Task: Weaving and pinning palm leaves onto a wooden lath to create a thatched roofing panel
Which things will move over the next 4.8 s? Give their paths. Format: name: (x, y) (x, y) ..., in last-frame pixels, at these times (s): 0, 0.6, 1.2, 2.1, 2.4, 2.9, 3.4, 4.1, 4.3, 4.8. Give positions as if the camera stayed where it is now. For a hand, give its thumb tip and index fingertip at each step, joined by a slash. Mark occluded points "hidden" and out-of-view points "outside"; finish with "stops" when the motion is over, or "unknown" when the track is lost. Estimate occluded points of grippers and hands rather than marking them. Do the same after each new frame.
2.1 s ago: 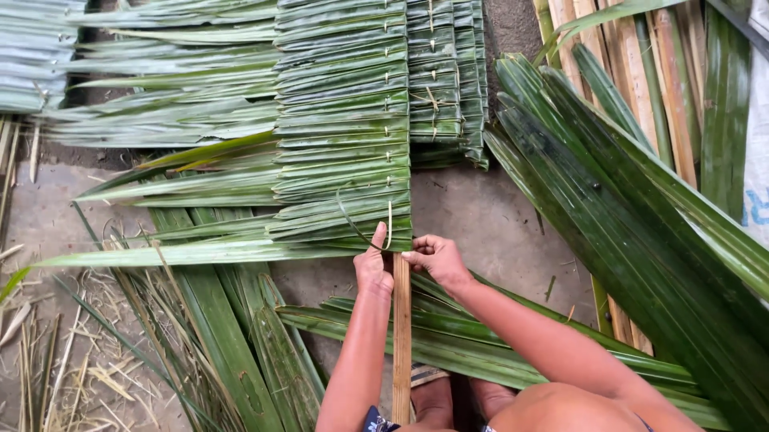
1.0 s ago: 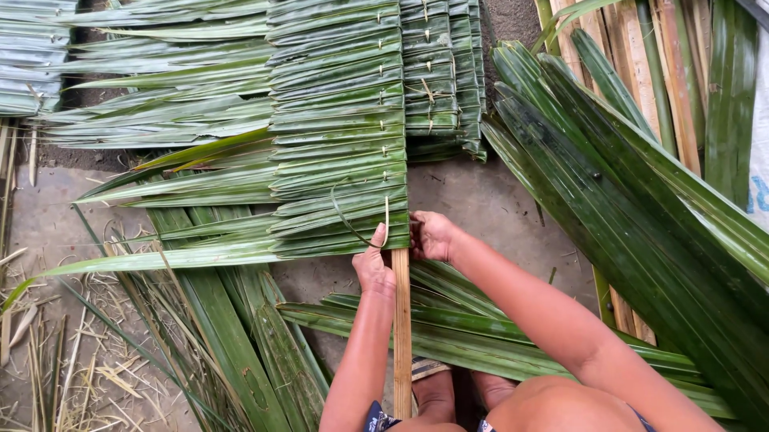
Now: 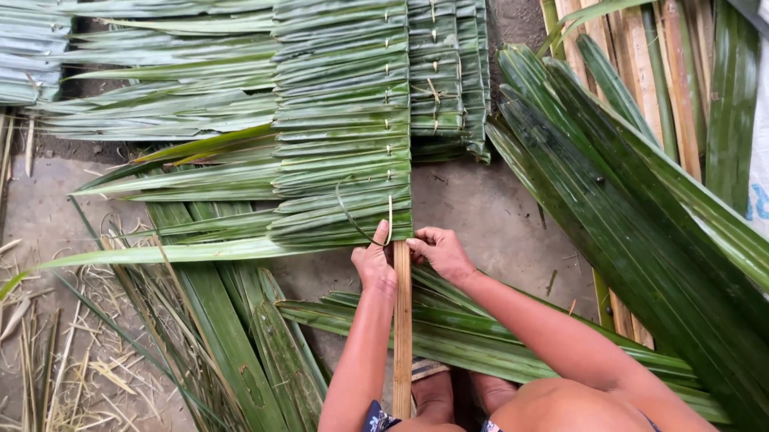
left hand: (385, 223)/(376, 233) (382, 218)/(375, 232) (380, 216)/(383, 218) (379, 199)/(372, 222) (378, 205)/(375, 216) (377, 205)/(373, 214) (371, 204)/(375, 217) (374, 201)/(369, 219) (378, 203)/(371, 216) (373, 208)/(369, 220)
right hand: (408, 243)/(408, 241) (402, 200)/(405, 206) (393, 202)/(398, 205) (398, 204)/(406, 210) (387, 204)/(396, 205) (383, 199)/(390, 200) (380, 208)/(389, 208) (391, 204)/(397, 205) (385, 206)/(393, 207) (361, 178)/(360, 159)

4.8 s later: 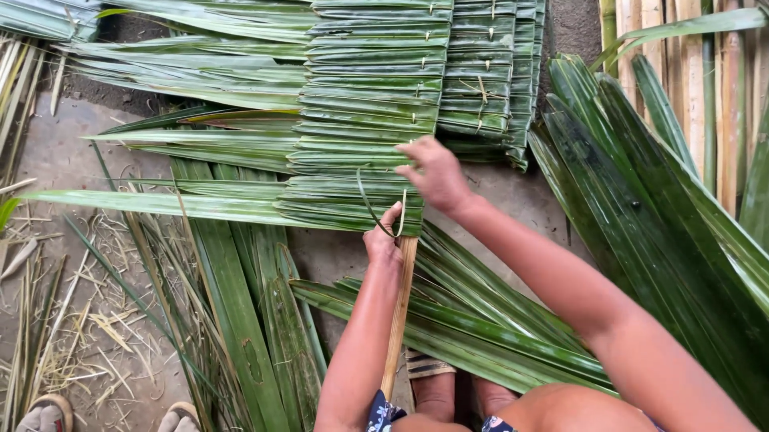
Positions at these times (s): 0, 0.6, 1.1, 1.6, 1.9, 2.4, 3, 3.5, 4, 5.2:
palm thatch panel on wooden lath: (351, 119) (349, 120) (353, 115) (354, 118) (354, 117) (355, 116) (356, 115) stops
thin stitching strip: (382, 224) (395, 204) (428, 235) (407, 249) (405, 246) (396, 240) (401, 225) (389, 214) (384, 213) (393, 215)
right hand: (398, 172)/(399, 153) (369, 155)/(371, 147) (414, 194)/(417, 192) (411, 195)/(415, 197) (408, 195)/(414, 195) (411, 197)/(411, 196) (410, 197)/(415, 195) (406, 209)/(408, 205) (416, 206)/(415, 215) (407, 202)/(413, 213)

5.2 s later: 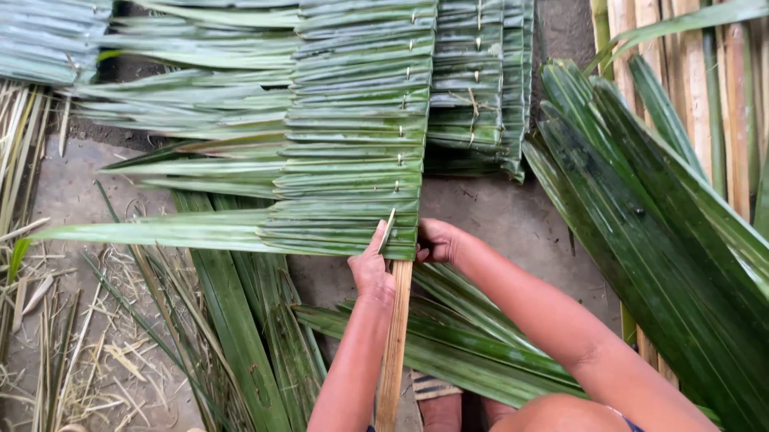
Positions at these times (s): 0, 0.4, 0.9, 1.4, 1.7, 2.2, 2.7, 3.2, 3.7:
palm thatch panel on wooden lath: (339, 136) (340, 132) (345, 115) (339, 125) (334, 133) (339, 129) (334, 132) (340, 118) (350, 102)
thin stitching strip: (386, 233) (394, 232) (389, 234) (375, 328) (379, 348) (374, 283) (423, 252) (403, 250) (342, 319)
left hand: (392, 216)/(380, 225) (392, 217)/(384, 227) (394, 219)/(394, 233) (385, 222)/(387, 220) (385, 225)/(384, 225) (365, 219)/(367, 231) (363, 224)/(365, 231) (385, 280)/(413, 284) (429, 311)/(408, 294)
right hand: (400, 219)/(406, 230) (425, 225)/(420, 223) (387, 276)/(381, 275) outside outside (360, 223)/(364, 232) (375, 164)/(372, 140) (434, 159)/(425, 137) (416, 212)/(414, 190)

